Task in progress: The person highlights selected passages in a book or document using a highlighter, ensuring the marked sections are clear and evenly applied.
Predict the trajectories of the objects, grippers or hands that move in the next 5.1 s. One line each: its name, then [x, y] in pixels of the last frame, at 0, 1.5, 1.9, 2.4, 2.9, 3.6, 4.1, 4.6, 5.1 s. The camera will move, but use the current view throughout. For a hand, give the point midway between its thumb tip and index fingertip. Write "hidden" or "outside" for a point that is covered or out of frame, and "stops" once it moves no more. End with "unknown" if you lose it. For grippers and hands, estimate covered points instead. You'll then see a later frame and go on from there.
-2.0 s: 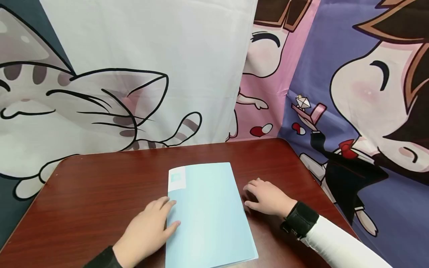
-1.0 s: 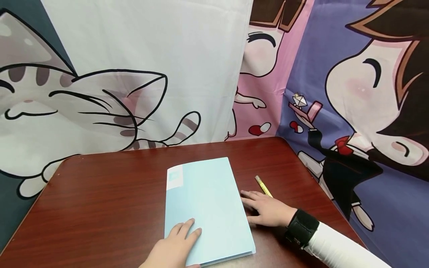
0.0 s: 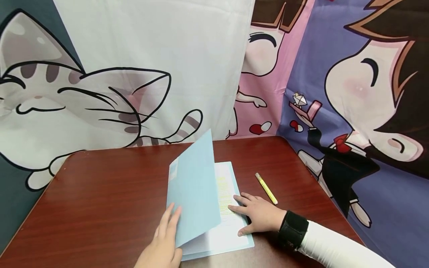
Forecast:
light blue folder: [199, 201] hidden [166, 212] stops
right hand: [228, 221] [229, 220] [229, 219] [231, 217] [231, 216] [231, 212] [248, 188] [261, 190] [262, 191]

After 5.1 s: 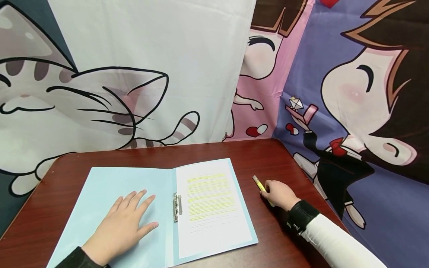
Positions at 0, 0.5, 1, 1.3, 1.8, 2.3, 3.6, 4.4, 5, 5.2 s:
yellow highlighter: [264, 191] [264, 190] [254, 181] [240, 187] [221, 200] [210, 210] [210, 208] [205, 211] [215, 213] [220, 214]
translucent highlighter cap: [255, 179] [253, 180] [240, 174] [225, 184] [203, 197] [194, 207] hidden hidden hidden hidden
left hand: [151, 210] [147, 216] [145, 219] [148, 215] [171, 205] [190, 209] [196, 214] [179, 213] [131, 198] [104, 197]
right hand: [259, 194] [259, 191] [247, 183] [232, 188] [213, 197] [201, 207] [198, 212] [201, 213] [215, 213] [217, 213]

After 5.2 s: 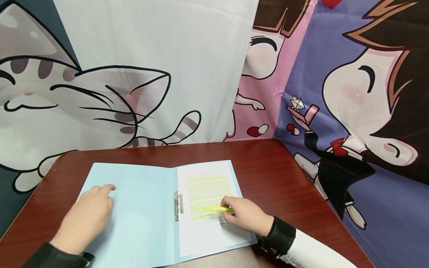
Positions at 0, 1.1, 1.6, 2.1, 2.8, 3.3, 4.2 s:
yellow highlighter: [223, 210] [226, 211] [229, 212] [229, 210] [222, 203] [222, 198] [220, 203]
right hand: [218, 211] [222, 214] [224, 213] [223, 211] [211, 203] [208, 199] [203, 205]

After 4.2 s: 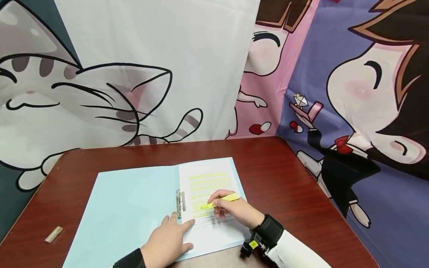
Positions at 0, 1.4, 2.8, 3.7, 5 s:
yellow highlighter: [222, 201] [211, 203] [209, 204] [210, 203] [216, 203]
right hand: [205, 204] [201, 213] [198, 214] [199, 214] [207, 212]

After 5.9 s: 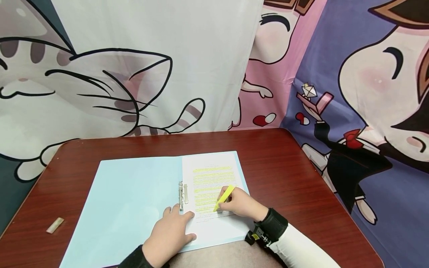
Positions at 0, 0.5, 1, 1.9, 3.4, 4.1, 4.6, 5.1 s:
yellow highlighter: [225, 197] [228, 197] [229, 197] [233, 196] [243, 195] [245, 194] stops
right hand: [215, 206] [218, 205] [220, 205] [224, 204] [232, 203] [235, 203] stops

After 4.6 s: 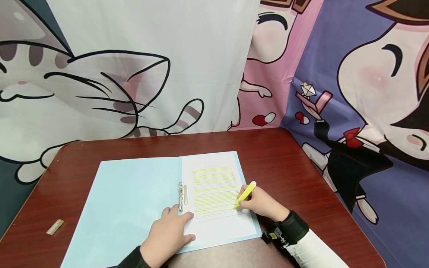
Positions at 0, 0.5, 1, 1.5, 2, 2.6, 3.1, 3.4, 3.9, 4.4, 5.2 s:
yellow highlighter: [245, 194] [247, 193] [243, 192] [230, 198] [212, 202] [210, 203] [210, 205] [209, 205] [211, 205] [213, 205] [216, 205]
right hand: [235, 203] [235, 202] [230, 199] [219, 205] [203, 210] [201, 212] [200, 213] [199, 215] [201, 215] [204, 215] [207, 215]

